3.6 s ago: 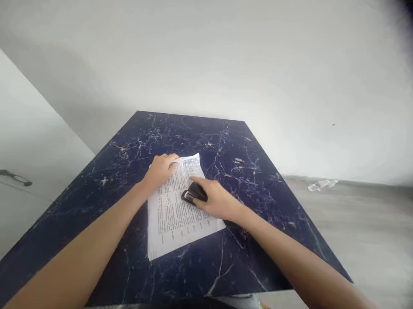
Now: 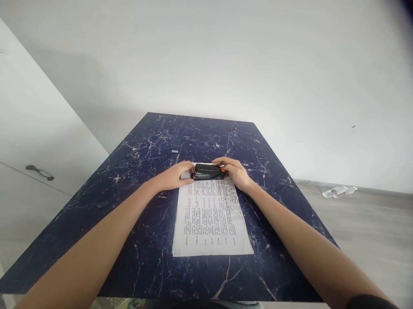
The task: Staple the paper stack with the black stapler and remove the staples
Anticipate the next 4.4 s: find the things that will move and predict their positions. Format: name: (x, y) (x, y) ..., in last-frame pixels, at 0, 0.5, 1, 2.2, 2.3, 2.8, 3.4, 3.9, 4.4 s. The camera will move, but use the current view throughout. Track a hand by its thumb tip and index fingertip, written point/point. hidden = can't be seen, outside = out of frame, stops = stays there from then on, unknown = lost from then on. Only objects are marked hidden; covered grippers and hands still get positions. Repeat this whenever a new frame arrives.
left hand: (194, 180)/(198, 173) (194, 181)/(197, 172) (193, 181)/(196, 173) (190, 165)/(193, 164) (190, 164)/(193, 164) (190, 164)/(192, 163) (190, 169)/(187, 167) (201, 185)/(196, 180) (173, 158)/(177, 151)
right hand: (224, 166)/(213, 163) (224, 170)/(212, 167) (224, 171)/(210, 167) (211, 182)/(200, 180) (210, 183)/(198, 182) (213, 175)/(203, 173) (209, 178)/(213, 173) (199, 184)/(198, 183) (245, 154)/(244, 153)

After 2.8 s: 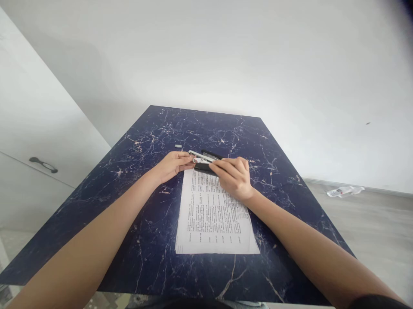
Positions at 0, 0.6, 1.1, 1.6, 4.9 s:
black stapler with orange button: (209, 163) (215, 171) stops
left hand: (194, 159)/(196, 158) (195, 164)/(192, 162) (207, 182)/(202, 176) (177, 153)/(181, 146) (187, 167)/(193, 165)
right hand: (218, 171)/(208, 169) (214, 174)/(219, 169) (205, 180)/(203, 179) (253, 150)/(251, 149) unknown

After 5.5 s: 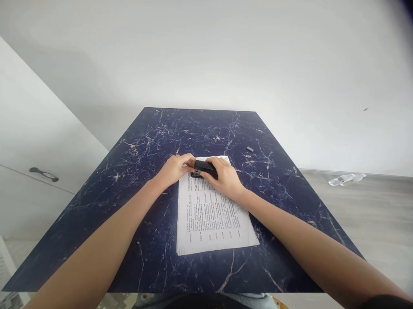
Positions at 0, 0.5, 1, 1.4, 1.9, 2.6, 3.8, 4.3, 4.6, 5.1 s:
printed paper stack: (213, 206) (214, 207) (190, 184) (190, 182) (189, 183) (189, 182) (191, 181) stops
black stapler with orange button: (206, 169) (232, 157) (235, 166) (231, 174) (226, 178) (222, 180) stops
left hand: (193, 167)/(195, 166) (191, 167)/(194, 162) (173, 152)/(176, 151) (171, 150)/(175, 149) (172, 150)/(175, 148) stops
right hand: (203, 173)/(205, 165) (230, 160)/(231, 154) (233, 169)/(230, 163) (229, 178)/(223, 172) (217, 176)/(221, 179) (220, 170)/(230, 183) (220, 170)/(232, 183) (221, 168)/(230, 181) stops

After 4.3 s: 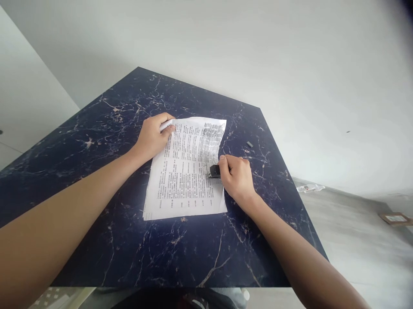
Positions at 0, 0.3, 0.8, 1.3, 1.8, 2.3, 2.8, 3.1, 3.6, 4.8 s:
printed paper stack: (187, 168) (187, 168) (188, 167) (188, 167) (189, 166) (187, 169) (187, 172) (186, 176) (228, 198) (237, 199)
black stapler with orange button: (217, 172) (218, 170) (218, 170) (215, 171) (214, 171) (216, 171) (243, 160) (201, 154) (232, 185) (245, 193)
left hand: (172, 126)/(177, 125) (172, 126)/(177, 124) (172, 126)/(176, 124) (172, 126)/(176, 124) (172, 126)/(177, 124) (173, 128)/(178, 126) (172, 133)/(179, 131) (170, 134)/(176, 126) (166, 126)/(169, 122) (171, 127)/(176, 128)
right hand: (223, 156)/(231, 173) (224, 155)/(232, 173) (223, 156)/(230, 173) (221, 158)/(226, 175) (220, 159)/(223, 175) (215, 160)/(218, 172) (238, 165)/(240, 163) (202, 160)/(202, 154) (233, 193)/(227, 179) (252, 147)/(243, 151)

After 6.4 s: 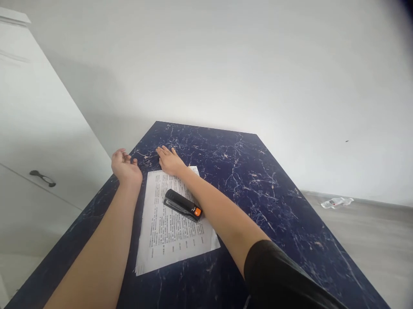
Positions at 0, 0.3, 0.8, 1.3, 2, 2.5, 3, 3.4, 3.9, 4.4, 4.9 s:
printed paper stack: (176, 220) (175, 219) (221, 204) stops
black stapler with orange button: (183, 206) (182, 207) (219, 197) (216, 182) (215, 183) (214, 182) (214, 184) (219, 179) (220, 182) (222, 188) (217, 186)
left hand: (122, 153)/(123, 155) (138, 151)/(139, 153) (206, 192)/(213, 179) (207, 197)/(208, 177) (201, 174)/(210, 173) (199, 170)/(208, 173) (197, 164)/(205, 169) (204, 171)/(207, 169) (189, 156)/(192, 159) (216, 188)/(215, 187) (217, 192)/(215, 195)
right hand: (162, 158)/(157, 150) (178, 181)/(168, 175) (227, 171)/(222, 169) (228, 186)/(224, 178) (229, 179)/(220, 176) (227, 179)/(220, 176) (221, 187)/(219, 181) (229, 194)/(218, 196) (227, 187)/(225, 180) (223, 196)/(225, 179) (228, 196)/(223, 194)

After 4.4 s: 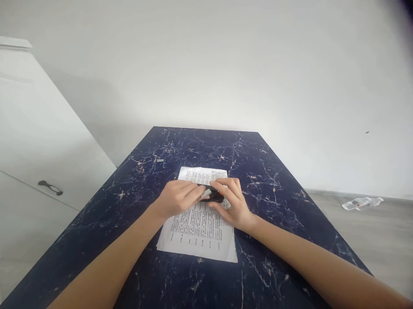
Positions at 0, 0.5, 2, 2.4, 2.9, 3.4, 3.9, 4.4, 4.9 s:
black stapler with orange button: (210, 194) (206, 191) (206, 191) (204, 192) (213, 186) (213, 186) (213, 187) (212, 191) (213, 187)
left hand: (202, 194)/(203, 192) (205, 199)/(204, 201) (164, 170)/(167, 167) (180, 168)/(184, 167) (190, 184)/(190, 179) (195, 188)/(196, 186) (196, 190)/(198, 191) (196, 198)/(202, 183) (204, 195)/(201, 185)
right hand: (210, 202)/(210, 184) (215, 203)/(207, 201) (249, 166)/(245, 163) (208, 201)/(205, 183) (219, 189)/(213, 179) (218, 189)/(213, 181) stops

